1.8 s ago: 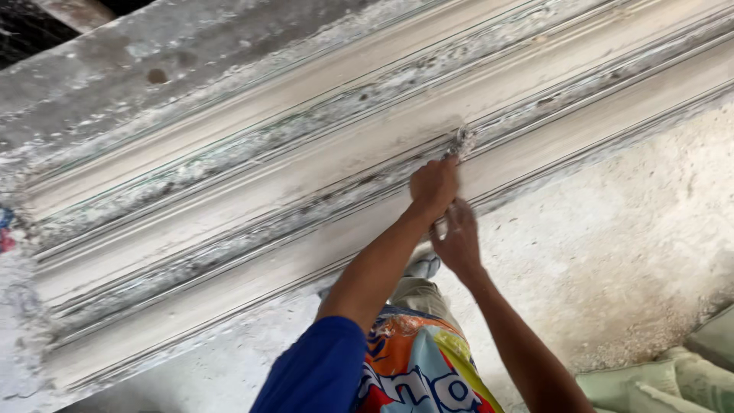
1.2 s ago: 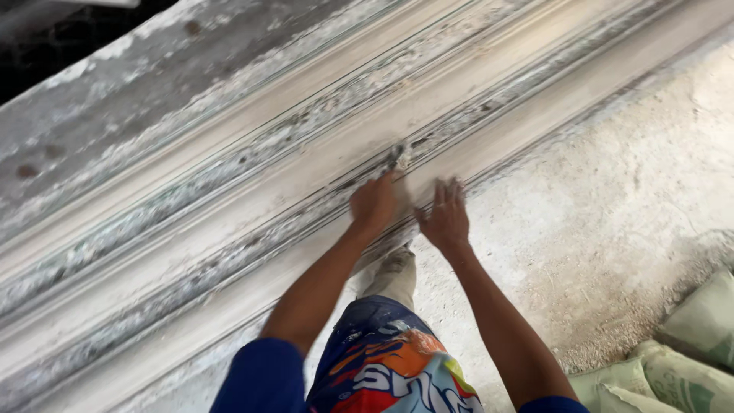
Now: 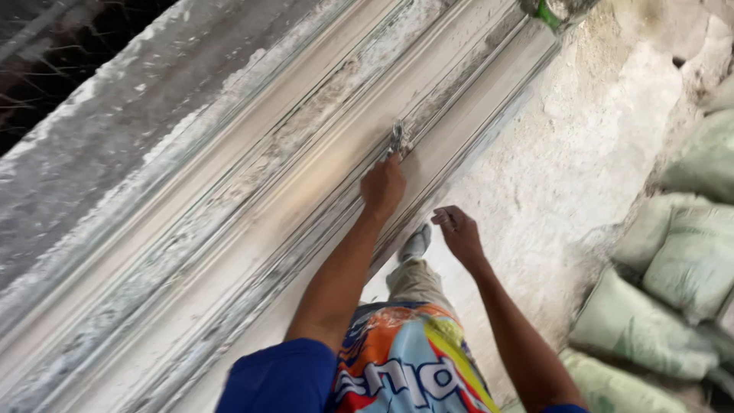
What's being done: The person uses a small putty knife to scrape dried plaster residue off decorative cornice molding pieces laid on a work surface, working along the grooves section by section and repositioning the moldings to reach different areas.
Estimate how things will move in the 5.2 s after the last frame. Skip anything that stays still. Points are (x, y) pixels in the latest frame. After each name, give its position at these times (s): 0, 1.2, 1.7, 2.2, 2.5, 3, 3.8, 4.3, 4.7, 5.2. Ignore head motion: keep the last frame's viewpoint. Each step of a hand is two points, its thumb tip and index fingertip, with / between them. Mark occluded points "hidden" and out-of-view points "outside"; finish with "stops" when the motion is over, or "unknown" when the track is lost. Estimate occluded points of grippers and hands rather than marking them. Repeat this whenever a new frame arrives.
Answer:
small metal putty knife: (396, 141) (398, 124) (415, 116) (479, 56) (499, 48) (467, 69) (294, 330) outside outside outside
left hand: (395, 162)/(397, 157) (391, 156)/(393, 144) (421, 136)/(419, 130) (492, 67)/(486, 69) (509, 54)/(498, 56) (465, 94)/(471, 79) (316, 337)/(287, 337) outside outside outside
right hand: (439, 213)/(435, 212) (452, 129)/(456, 104) (488, 46)/(492, 28) (511, 40)/(517, 31) (531, 38)/(529, 33) (519, 42)/(517, 33) (346, 174)/(343, 170) (166, 389)/(164, 383) outside outside

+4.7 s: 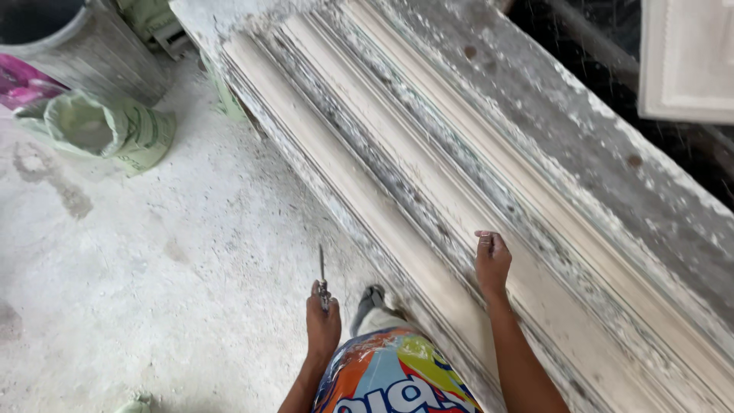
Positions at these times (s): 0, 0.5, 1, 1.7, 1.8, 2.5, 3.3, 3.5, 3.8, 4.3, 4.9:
small metal putty knife: (323, 281) (376, 110) (358, 57) (340, 37) (349, 42) (460, 170) (565, 261) (644, 338) (622, 319) outside outside
left hand: (334, 300)/(317, 281) (380, 135)/(368, 113) (382, 81)/(373, 82) (351, 47)/(346, 49) (350, 52)/(349, 65) (440, 169)/(462, 172) (554, 261)/(554, 264) (635, 341)/(629, 341) (604, 316)/(610, 318) outside/(678, 411) outside
right hand: (485, 232)/(478, 232) (472, 183)/(495, 173) (482, 196)/(496, 183) (484, 195)/(498, 179) (484, 196)/(498, 180) (483, 248)/(534, 270) (496, 263)/(539, 294) (523, 337)/(541, 341) outside outside outside

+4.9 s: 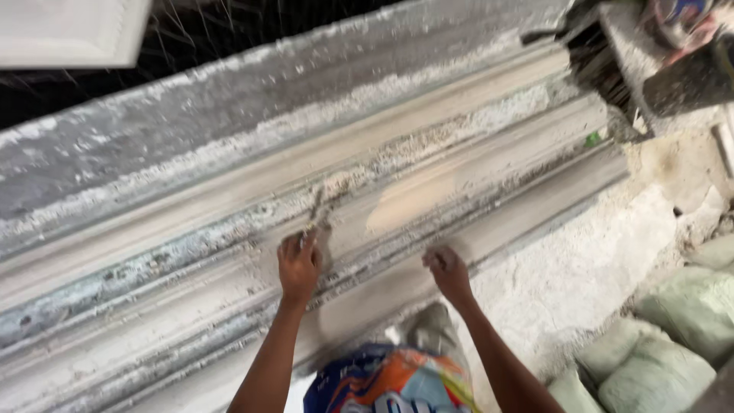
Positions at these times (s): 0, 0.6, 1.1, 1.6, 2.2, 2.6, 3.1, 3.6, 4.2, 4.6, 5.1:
small metal putty knife: (314, 215) (263, 212) (291, 206) (261, 220) (331, 193) (359, 196) (373, 172) (368, 165) (387, 145) (390, 147) (395, 163)
left hand: (313, 244)/(314, 225) (284, 232)/(277, 214) (293, 228)/(281, 215) (249, 249)/(260, 233) (322, 216)/(329, 204) (346, 214)/(353, 203) (367, 190)/(372, 178) (362, 186)/(370, 174) (374, 168)/(379, 159) (371, 171)/(378, 164) (392, 179)/(396, 172)
right hand: (432, 257)/(425, 249) (446, 205)/(454, 184) (452, 206)/(455, 186) (460, 213)/(459, 192) (466, 223)/(461, 198) (465, 219)/(461, 197) (462, 218)/(458, 197) (453, 221)/(456, 197) (511, 161)/(513, 144) (547, 97)/(556, 76) (537, 106)/(551, 83)

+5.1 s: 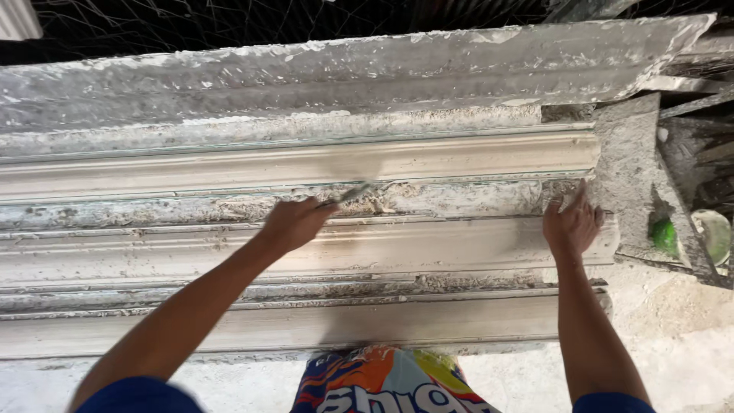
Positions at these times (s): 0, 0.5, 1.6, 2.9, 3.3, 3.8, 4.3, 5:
small metal putty knife: (345, 197) (374, 188) (391, 187) (402, 176) (413, 176) (442, 183) (396, 186) (413, 185)
left hand: (333, 214)/(345, 206) (351, 206)/(367, 195) (366, 204)/(379, 196) (382, 185)/(391, 185) (388, 182)/(402, 179) (434, 196)/(434, 195) (377, 197)/(398, 194) (372, 194)/(399, 183)
right hand: (557, 193)/(591, 171) (557, 190)/(589, 173) (558, 192)/(588, 174) (554, 197)/(594, 175) (565, 198)/(592, 173) (571, 204)/(587, 182) stops

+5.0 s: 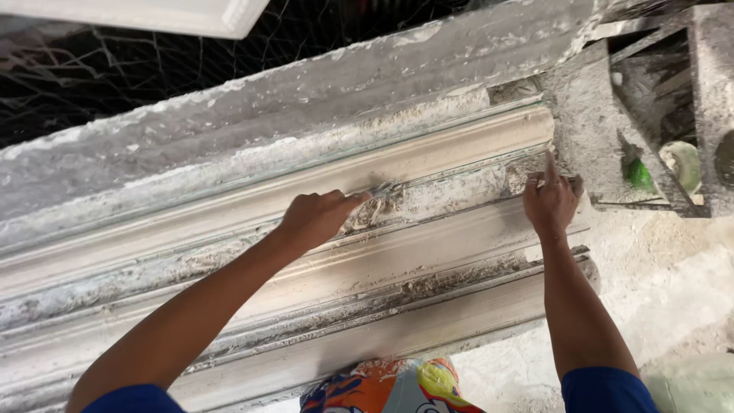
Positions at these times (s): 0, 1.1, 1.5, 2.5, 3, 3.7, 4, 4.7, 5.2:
small metal putty knife: (375, 193) (394, 183) (417, 177) (428, 161) (432, 162) (429, 166) (494, 145) (458, 156) (449, 162)
left hand: (336, 212)/(361, 194) (372, 199)/(380, 196) (397, 191)/(407, 189) (403, 169)/(410, 167) (413, 170)/(410, 173) (417, 173)/(420, 170) (479, 152)/(476, 151) (450, 162)/(443, 167) (435, 172)/(445, 156)
right hand: (534, 173)/(548, 144) (533, 170)/(548, 143) (533, 170)/(547, 143) (521, 170)/(538, 141) (508, 175)/(533, 145) (504, 179)/(529, 150) (511, 174)/(527, 148) (519, 171)/(527, 149) (518, 175)/(520, 164)

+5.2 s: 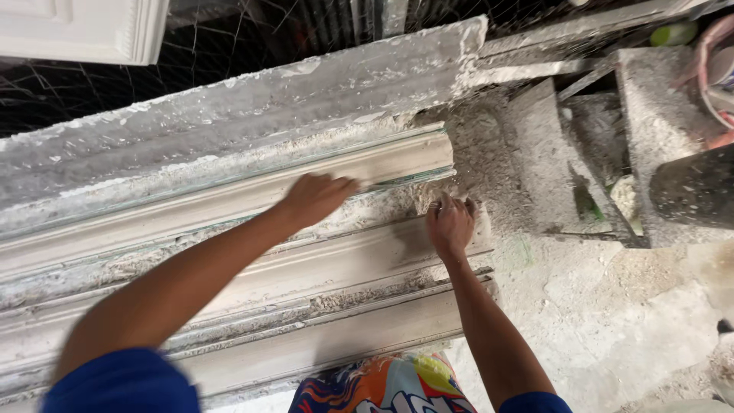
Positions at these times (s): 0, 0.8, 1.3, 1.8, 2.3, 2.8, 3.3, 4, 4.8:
small metal putty knife: (364, 185) (356, 192) (397, 196) (422, 191) (420, 201) (419, 196) (405, 143) (387, 156) (385, 151)
left hand: (349, 194)/(360, 180) (347, 208)/(354, 191) (385, 215)/(399, 203) (421, 212)/(422, 205) (410, 226)/(413, 208) (414, 210)/(420, 194) (381, 155)/(382, 138) (360, 177)/(358, 159) (360, 171)/(356, 152)
right hand: (436, 200)/(441, 190) (437, 201)/(432, 200) (437, 199)/(433, 199) (467, 201)/(476, 193) (467, 197)/(475, 191) (468, 191)/(471, 190) (494, 162)/(493, 149) (482, 159)/(462, 155) (478, 161)/(459, 158)

